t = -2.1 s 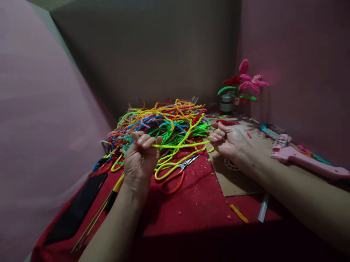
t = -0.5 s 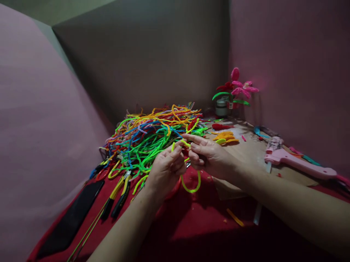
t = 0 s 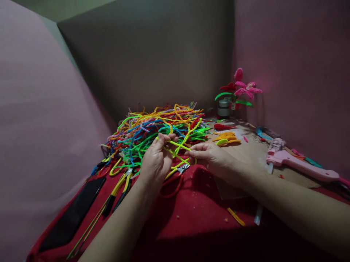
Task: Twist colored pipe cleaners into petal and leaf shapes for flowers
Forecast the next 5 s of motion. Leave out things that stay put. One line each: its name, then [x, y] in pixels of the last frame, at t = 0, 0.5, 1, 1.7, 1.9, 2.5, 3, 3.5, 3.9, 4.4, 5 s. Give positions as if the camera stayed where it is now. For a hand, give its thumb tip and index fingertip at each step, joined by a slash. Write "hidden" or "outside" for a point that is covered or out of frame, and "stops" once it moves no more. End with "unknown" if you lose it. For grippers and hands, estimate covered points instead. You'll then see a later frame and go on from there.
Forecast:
neon yellow pipe cleaner: [179, 151] [185, 153] [181, 152] [180, 140] [182, 139] [179, 137] [182, 134] [180, 136] stops
left hand: [163, 132]/[167, 138] [169, 126]/[174, 131] [158, 124]/[169, 129] [183, 134]/[185, 130] [196, 144]/[198, 145] [191, 140]/[194, 145] [194, 144]/[195, 147] [191, 141]/[189, 150] [188, 139]/[185, 148] [193, 144]/[192, 150] [194, 144]/[188, 153]
right hand: [189, 154]/[188, 156] [189, 159]/[195, 161] [186, 160]/[191, 168] [192, 149]/[194, 154] [192, 148]/[194, 152] [194, 153]/[192, 150] [193, 152]/[194, 152] [193, 155]/[192, 155] [193, 148]/[192, 154] [191, 152]/[193, 154] [192, 152]/[191, 157]

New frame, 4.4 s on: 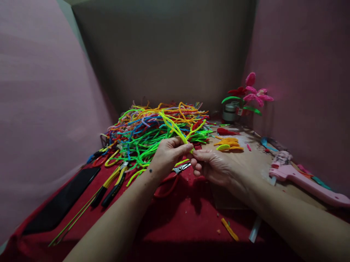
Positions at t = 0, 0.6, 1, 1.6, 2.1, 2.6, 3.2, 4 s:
neon yellow pipe cleaner: [180, 135] [178, 135] [182, 135] [182, 135] [180, 138] [198, 134] [201, 131] [191, 142]
left hand: [194, 146]/[191, 152] [194, 146]/[187, 155] [192, 144]/[186, 152] [192, 144]/[185, 152] [189, 141]/[182, 148] [198, 150]/[197, 154] [204, 157]/[197, 163] [195, 147]/[191, 151]
right hand: [190, 154]/[192, 156] [191, 154]/[189, 159] [189, 157]/[191, 163] [190, 156]/[190, 160] [188, 156]/[191, 162] [196, 148]/[195, 149] [197, 145]/[198, 147] [191, 154]/[195, 158]

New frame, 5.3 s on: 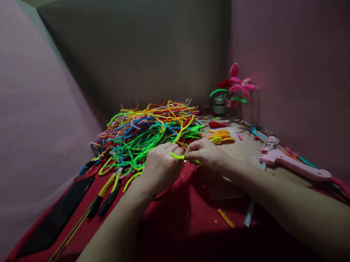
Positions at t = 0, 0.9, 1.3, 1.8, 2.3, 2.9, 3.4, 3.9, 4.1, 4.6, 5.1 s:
neon yellow pipe cleaner: [180, 156] [180, 147] [180, 147] [178, 147] [180, 151] [178, 151] [181, 155] [181, 155] [182, 156] [183, 156] [186, 158]
left hand: [183, 157]/[181, 161] [183, 149]/[183, 147] [186, 151]/[181, 157] [181, 144]/[177, 151] [184, 150]/[180, 157] [185, 152]/[179, 157] [186, 158]/[179, 162] [182, 155]/[179, 158] [183, 155]/[180, 157] [184, 152]/[182, 154] [186, 151]/[182, 151]
right hand: [187, 158]/[189, 161] [186, 151]/[189, 155] [185, 156]/[190, 161] [183, 152]/[186, 158] [187, 153]/[187, 160] [187, 152]/[187, 159] [186, 146]/[180, 146] [184, 151]/[185, 159] [185, 155]/[186, 163] [184, 158]/[187, 163] [185, 155]/[188, 161]

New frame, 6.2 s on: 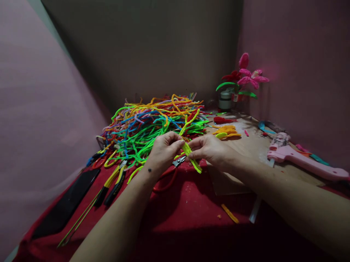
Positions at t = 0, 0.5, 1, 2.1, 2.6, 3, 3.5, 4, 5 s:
neon yellow pipe cleaner: [188, 152] [188, 152] [187, 149] [185, 150] [185, 146] [186, 148] [188, 152] [198, 135] [199, 141]
left hand: [186, 142]/[184, 145] [190, 143]/[186, 148] [188, 141]/[183, 148] [183, 142]/[180, 148] [183, 137]/[178, 144] [186, 139]/[181, 149] [191, 143]/[185, 149] [193, 148]/[198, 146] [198, 158]/[209, 159]
right hand: [187, 159]/[183, 155] [188, 158]/[186, 150] [185, 155]/[189, 160] [184, 156]/[191, 163] [184, 153]/[190, 161] [183, 154]/[190, 162] [183, 155]/[184, 162] [194, 134]/[193, 135] [193, 143]/[193, 142]

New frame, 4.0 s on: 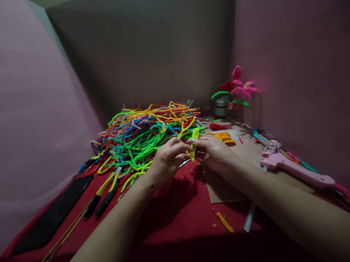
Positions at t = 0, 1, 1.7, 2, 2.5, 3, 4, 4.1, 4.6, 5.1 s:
neon yellow pipe cleaner: [194, 143] [195, 148] [188, 150] [188, 151] [189, 153] [188, 153] [188, 151] [188, 150] [189, 144] [190, 145]
left hand: [189, 155]/[194, 153] [194, 166]/[204, 166] [186, 155]/[188, 156] [184, 156]/[184, 158] [183, 163]/[184, 165] [184, 162]/[189, 166] [193, 159]/[189, 143] [192, 159]/[189, 142] [193, 156]/[183, 136] [193, 157]/[187, 145]
right hand: [190, 142]/[190, 142] [189, 150]/[189, 149] [189, 155]/[193, 157] [187, 157]/[189, 160] [187, 161]/[192, 165] [188, 161]/[190, 161] [190, 159]/[189, 159] [190, 159]/[190, 158] [186, 147]/[189, 150] [186, 147]/[187, 148]

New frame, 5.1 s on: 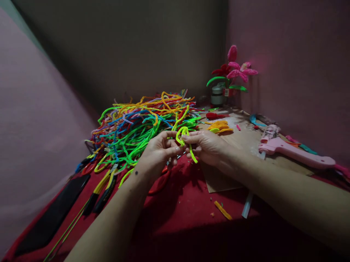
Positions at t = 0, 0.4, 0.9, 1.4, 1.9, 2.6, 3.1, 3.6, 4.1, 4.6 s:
neon yellow pipe cleaner: [184, 136] [185, 139] [185, 137] [185, 139] [185, 140] [177, 131] [177, 130] [177, 133] [177, 132] [181, 133]
left hand: [186, 149]/[181, 137] [188, 151]/[184, 139] [186, 148]/[185, 149] [188, 149]/[183, 155] [185, 147]/[183, 159] [176, 139]/[176, 142] [180, 141]/[177, 143] [182, 145]/[179, 145] [180, 143]/[178, 143] [186, 141]/[181, 141]
right hand: [180, 139]/[181, 139] [182, 141]/[183, 140] [181, 138]/[186, 140] [184, 132]/[188, 138] [184, 134]/[189, 139] [178, 150]/[181, 146] [179, 133]/[182, 132] [184, 141]/[181, 146] [178, 136]/[181, 144] [177, 139]/[185, 143]

